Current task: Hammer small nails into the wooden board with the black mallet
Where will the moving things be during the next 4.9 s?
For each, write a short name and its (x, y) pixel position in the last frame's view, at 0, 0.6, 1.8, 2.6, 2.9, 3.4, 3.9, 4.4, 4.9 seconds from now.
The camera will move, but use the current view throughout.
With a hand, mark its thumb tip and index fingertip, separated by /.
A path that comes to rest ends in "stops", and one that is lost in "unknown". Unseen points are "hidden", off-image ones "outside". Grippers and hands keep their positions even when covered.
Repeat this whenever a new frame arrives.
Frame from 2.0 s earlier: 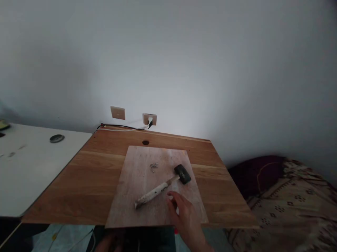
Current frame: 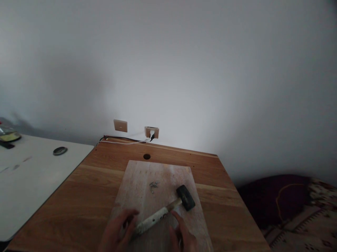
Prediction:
black mallet with white handle: (166, 209) (167, 220) (193, 212) (194, 216) (193, 217) (194, 215) (191, 201) stops
small metal nail: hidden hidden hidden (174, 167) (184, 171) stops
left hand: (134, 218)/(136, 215) (155, 185)/(157, 183) (168, 177)/(170, 179) (168, 173)/(174, 171) (178, 174)/(183, 173) (178, 176)/(182, 175) (179, 177)/(183, 172) stops
right hand: (170, 225)/(169, 212) (167, 209)/(165, 214) (190, 199)/(187, 201) (189, 201)/(187, 200) (190, 202)/(187, 200) (190, 200)/(188, 199) (189, 185)/(187, 190) (189, 188)/(185, 191) (187, 189)/(185, 193)

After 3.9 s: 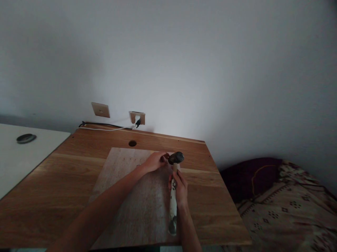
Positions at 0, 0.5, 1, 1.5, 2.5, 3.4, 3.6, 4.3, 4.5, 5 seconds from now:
black mallet with white handle: (174, 185) (173, 185) (171, 186) (171, 187) (173, 187) (171, 187) (168, 181) (166, 184) stops
left hand: (164, 163)/(168, 158) (165, 163)/(169, 157) (165, 163)/(169, 157) (162, 163)/(169, 156) (157, 160)/(158, 162) (158, 162)/(162, 159) (157, 162)/(161, 159) (158, 162)/(163, 156) stops
right hand: (172, 170)/(171, 175) (171, 174)/(168, 176) (170, 174)/(168, 178) (168, 174)/(167, 180) (171, 174)/(170, 177) (170, 174)/(168, 177) (165, 170)/(164, 175) (164, 172)/(163, 176) stops

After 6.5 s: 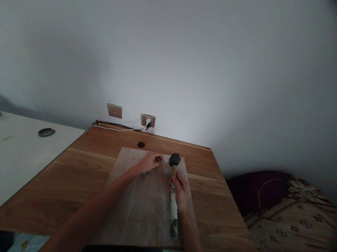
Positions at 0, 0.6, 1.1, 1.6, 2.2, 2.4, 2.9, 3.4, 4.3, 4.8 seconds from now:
black mallet with white handle: (173, 188) (170, 184) (165, 188) (166, 187) (166, 187) (166, 187) (166, 187) (165, 185) (161, 188) (161, 187)
left hand: (157, 163)/(161, 163) (159, 165)/(163, 160) (152, 166)/(157, 162) (147, 173)/(148, 174) (148, 173)/(150, 172) (150, 171)/(151, 171) (153, 162)/(155, 164) (153, 164)/(156, 161) (152, 163)/(156, 158) (142, 165)/(148, 164)
right hand: (171, 175)/(170, 182) (167, 172)/(166, 176) (164, 174)/(162, 178) (163, 175)/(162, 176) (163, 175)/(162, 177) (163, 175)/(161, 176) (163, 175)/(162, 178) (162, 173)/(161, 176) (158, 174)/(156, 176) (157, 174)/(156, 176)

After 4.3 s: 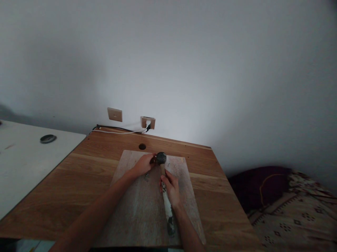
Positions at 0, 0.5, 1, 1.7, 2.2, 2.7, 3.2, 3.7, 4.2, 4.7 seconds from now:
black mallet with white handle: (164, 188) (164, 187) (165, 187) (161, 184) (158, 185) (158, 185) (159, 185) (158, 185) (156, 183) (152, 185)
left hand: (154, 164)/(158, 159) (145, 166)/(151, 165) (145, 171)/(151, 171) (149, 163)/(152, 162) (149, 164)/(153, 157) (144, 175)/(146, 171) (141, 163)/(144, 164) (144, 162)/(147, 162) (144, 164)/(148, 157) (143, 163)/(147, 156)
right hand: (161, 175)/(159, 177) (160, 175)/(159, 176) (161, 175)/(160, 175) (158, 172)/(156, 176) (154, 174)/(154, 178) (154, 173)/(155, 177) (155, 173)/(155, 178) (154, 173)/(154, 177) (151, 170)/(151, 174) (148, 173)/(148, 178)

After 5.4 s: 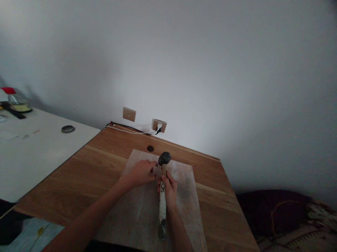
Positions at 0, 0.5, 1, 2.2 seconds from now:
small metal nail: hidden (153, 160) (150, 160) (144, 162)
left hand: (152, 175)/(154, 169) (149, 164)/(151, 165) (147, 164)/(150, 163) (150, 186)/(153, 188)

